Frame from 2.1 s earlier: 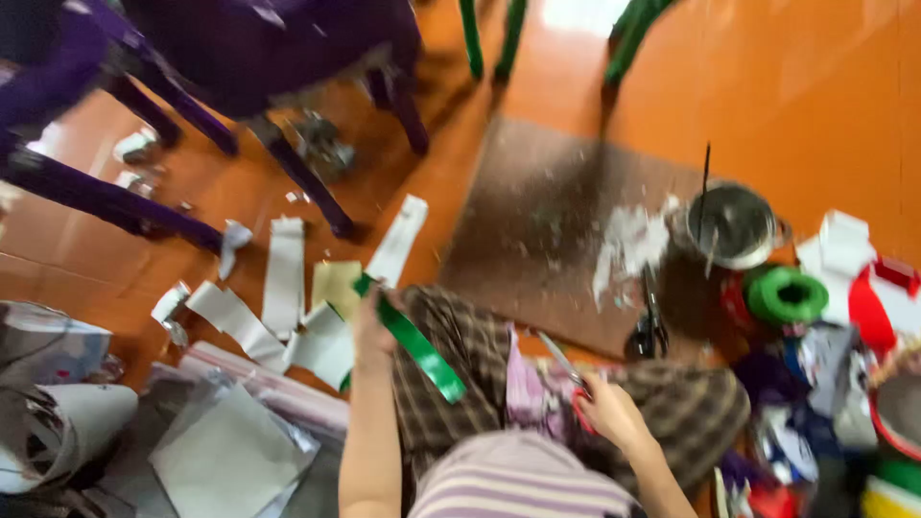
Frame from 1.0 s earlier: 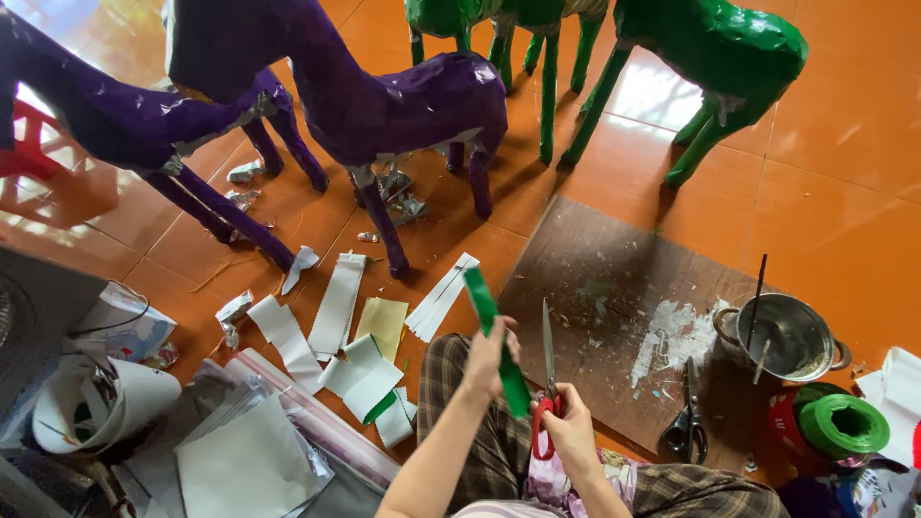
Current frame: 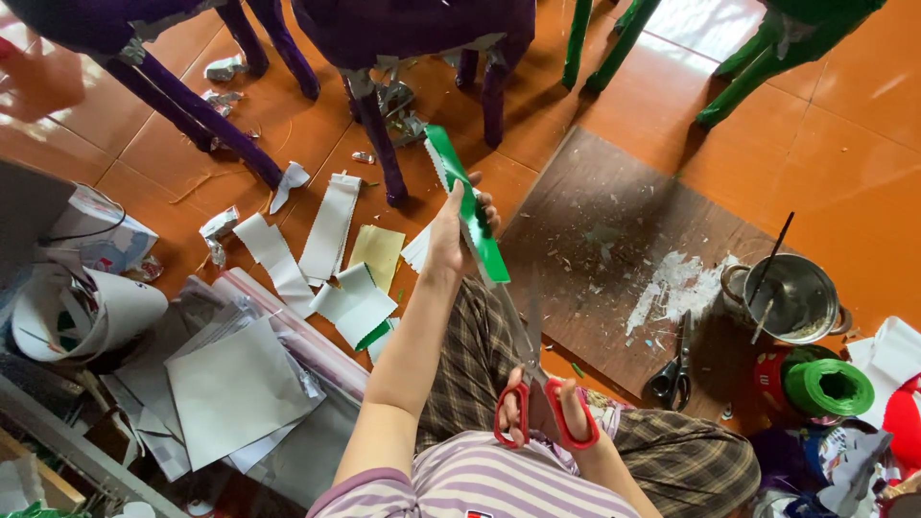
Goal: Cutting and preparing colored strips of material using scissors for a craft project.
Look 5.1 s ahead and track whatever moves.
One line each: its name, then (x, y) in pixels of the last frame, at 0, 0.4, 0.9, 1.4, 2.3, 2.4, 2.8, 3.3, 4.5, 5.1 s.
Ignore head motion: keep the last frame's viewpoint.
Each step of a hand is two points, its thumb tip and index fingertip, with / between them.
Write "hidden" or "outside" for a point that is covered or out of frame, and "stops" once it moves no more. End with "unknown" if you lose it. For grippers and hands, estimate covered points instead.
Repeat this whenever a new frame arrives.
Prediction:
green foil strip: (466, 204) (477, 214) (489, 227) (508, 251) (519, 313) (518, 315) (531, 327) (532, 300) (495, 228) (515, 251)
red-handled scissors: (534, 374) (526, 357) (524, 349) (527, 351) (538, 353) (538, 354) (551, 338) (602, 306) (548, 366) (534, 355)
left hand: (457, 180)/(477, 173) (479, 198)/(497, 206) (484, 213)/(498, 223) (499, 233)/(515, 246) (511, 247)/(524, 256) (512, 248)/(524, 261) (529, 264)/(532, 282) (533, 284)/(540, 282) (488, 223)/(506, 220) (512, 240)/(529, 241)
right hand: (578, 381)/(510, 388) (556, 365)/(503, 366) (543, 345)/(507, 353) (548, 348)/(506, 351) (537, 352)/(511, 352) (535, 359)/(510, 345) (549, 336)/(521, 338) (577, 315)/(574, 302) (542, 382)/(529, 356) (517, 363)/(519, 346)

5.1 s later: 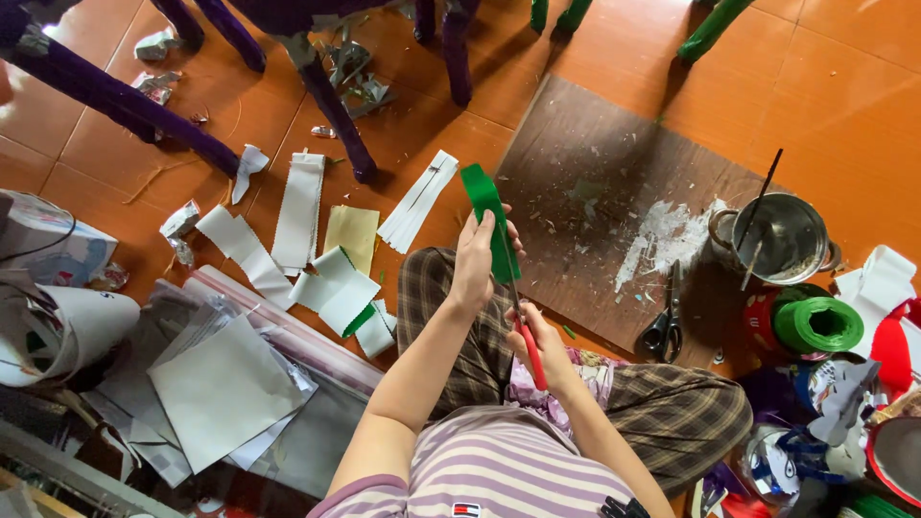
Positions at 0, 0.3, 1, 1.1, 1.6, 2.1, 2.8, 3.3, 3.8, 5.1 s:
green foil strip: (492, 222) (481, 214) (488, 242) (486, 247) (496, 257) (513, 254) (527, 237) (469, 195) (466, 206) (455, 209)
red-handled scissors: (522, 325) (522, 332) (520, 334) (519, 341) (518, 330) (520, 320) (555, 277) (529, 339) (514, 326) (521, 335)
left hand: (487, 210)/(506, 208) (474, 191)/(485, 184) (464, 205)/(488, 201) (455, 197)/(480, 198) (482, 208)/(499, 212) (502, 218)/(506, 243) (504, 286)/(507, 286) (478, 197)/(492, 195) (468, 200)/(481, 197) (441, 190)/(462, 190)
right hand: (505, 336)/(506, 317) (507, 346)/(510, 336) (505, 338)/(502, 335) (506, 348)/(504, 346) (505, 337)/(502, 336) (502, 321)/(504, 316) (545, 290)/(530, 289) (525, 356)/(510, 342) (500, 344)/(505, 328) (503, 352)/(511, 328)

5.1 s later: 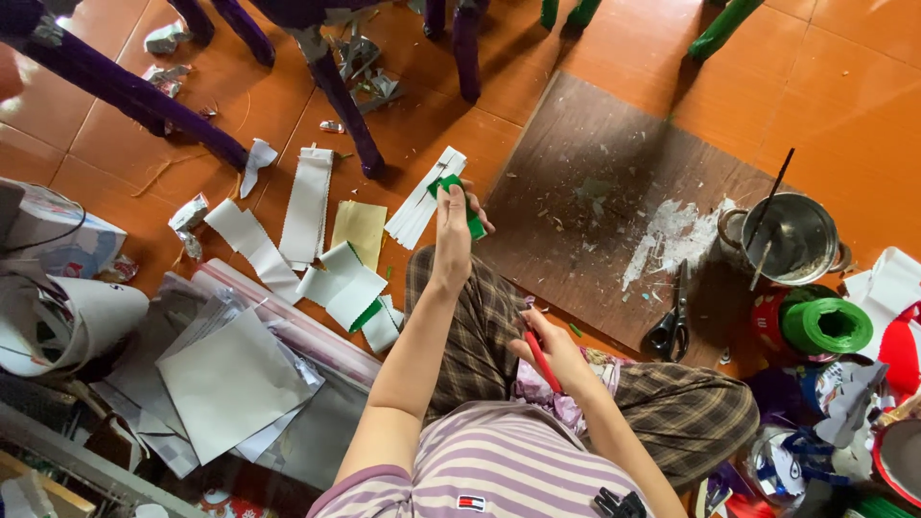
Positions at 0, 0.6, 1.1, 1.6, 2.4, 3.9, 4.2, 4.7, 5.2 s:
green foil strip: (463, 204) (472, 201) (476, 207) (481, 197) (488, 213) (505, 226) (508, 223) (524, 250) (483, 243)
red-handled scissors: (527, 331) (521, 315) (519, 313) (518, 311) (521, 323) (526, 301) (527, 303) (535, 311) (624, 366)
left hand: (450, 185)/(470, 186) (460, 192)/(485, 190) (461, 191)/(487, 191) (466, 185)/(491, 191) (472, 178)/(489, 185) (497, 209)/(497, 205) (501, 215)/(502, 214) (517, 240)/(517, 237) (463, 228)/(462, 224)
right hand: (509, 348)/(517, 324) (503, 334)/(505, 315) (503, 327)/(509, 312) (501, 327)/(506, 312) (503, 330)/(509, 323) (511, 308)/(514, 307) (514, 313)/(513, 306) (516, 317)/(523, 313) (599, 351)/(607, 338)

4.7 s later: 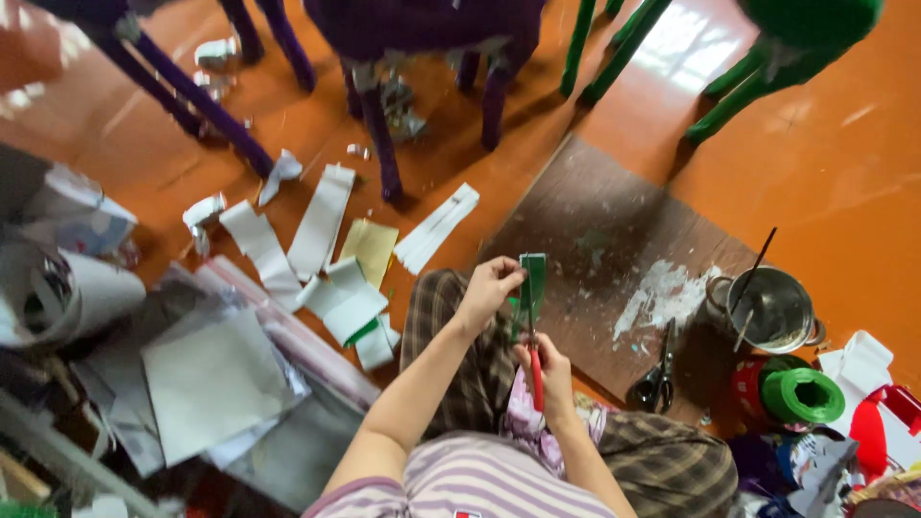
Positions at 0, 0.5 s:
green foil strip: (531, 288) (497, 274)
red-handled scissors: (534, 348) (615, 414)
left hand: (526, 277)/(525, 274) (479, 257)/(479, 254)
right hand: (516, 352)/(522, 349) (591, 396)/(599, 385)

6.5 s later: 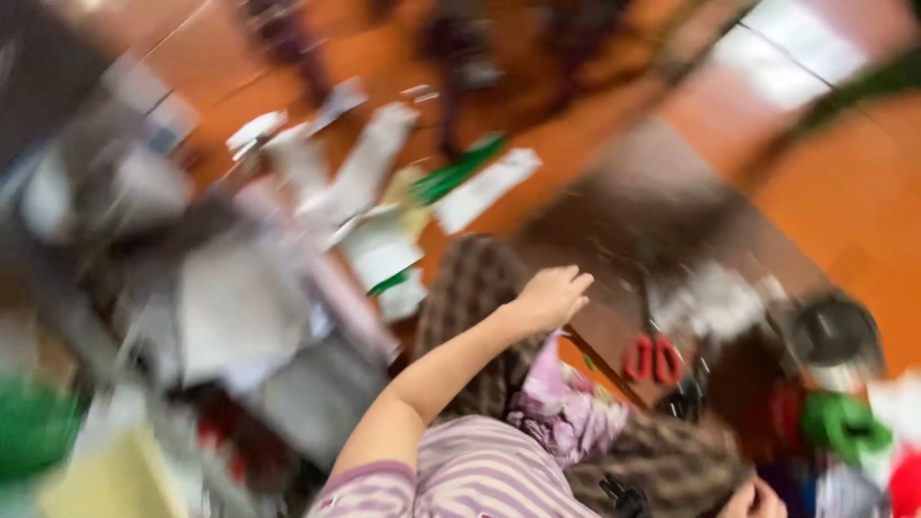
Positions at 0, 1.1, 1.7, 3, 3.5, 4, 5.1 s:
black pinking shears: (691, 388) (691, 388) (691, 388) (691, 388) (691, 388) (691, 388) (684, 359)
cream paper sheet: hidden outside outside outside (818, 442) (542, 268) (630, 193)
left hand: (585, 302)/(587, 279) outside outside outside (670, 393)/(688, 387) (484, 248)/(489, 236) (579, 219)/(574, 212)
right hand: (748, 473)/(754, 467) (691, 507)/(689, 497) outside outside (720, 466)/(696, 471) (576, 349)/(582, 324) (663, 388)/(681, 382)

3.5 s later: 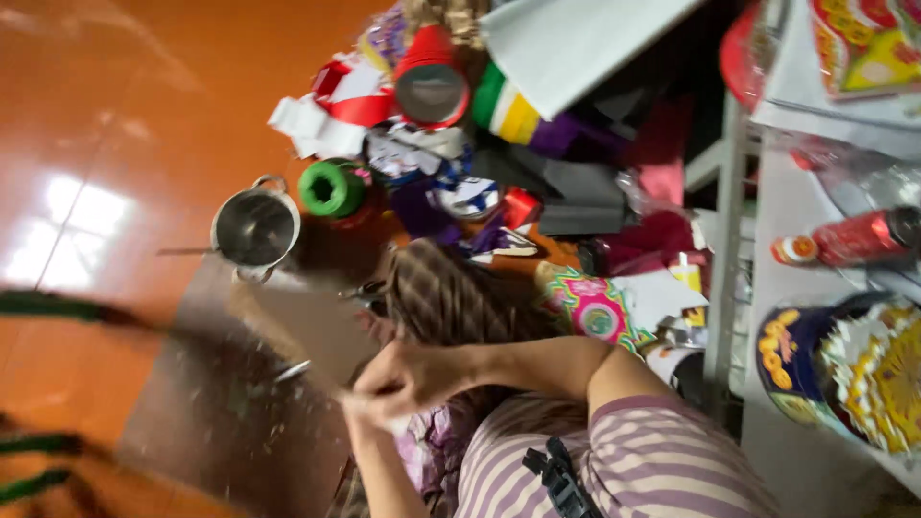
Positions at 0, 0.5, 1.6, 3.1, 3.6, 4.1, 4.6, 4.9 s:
black pinking shears: (367, 294) (367, 294) (357, 297) (316, 458) (311, 466) (315, 446) (301, 434) (288, 425)
cream paper sheet: (309, 337) outside (203, 483) (189, 484) (199, 478) (239, 448) (254, 440) (279, 431)
left hand: (365, 378)/(359, 344) outside (253, 517)/outside outside (250, 517)/outside (269, 494)/(272, 496) (282, 485)/(282, 488) (307, 480)/(306, 481)
right hand: (370, 415)/(389, 422) (373, 477)/(351, 470) (393, 295)/(379, 284) (345, 480)/(323, 446) (342, 484)/(323, 462) (330, 470)/(324, 449) (314, 453)/(321, 441) (298, 433)/(313, 427)

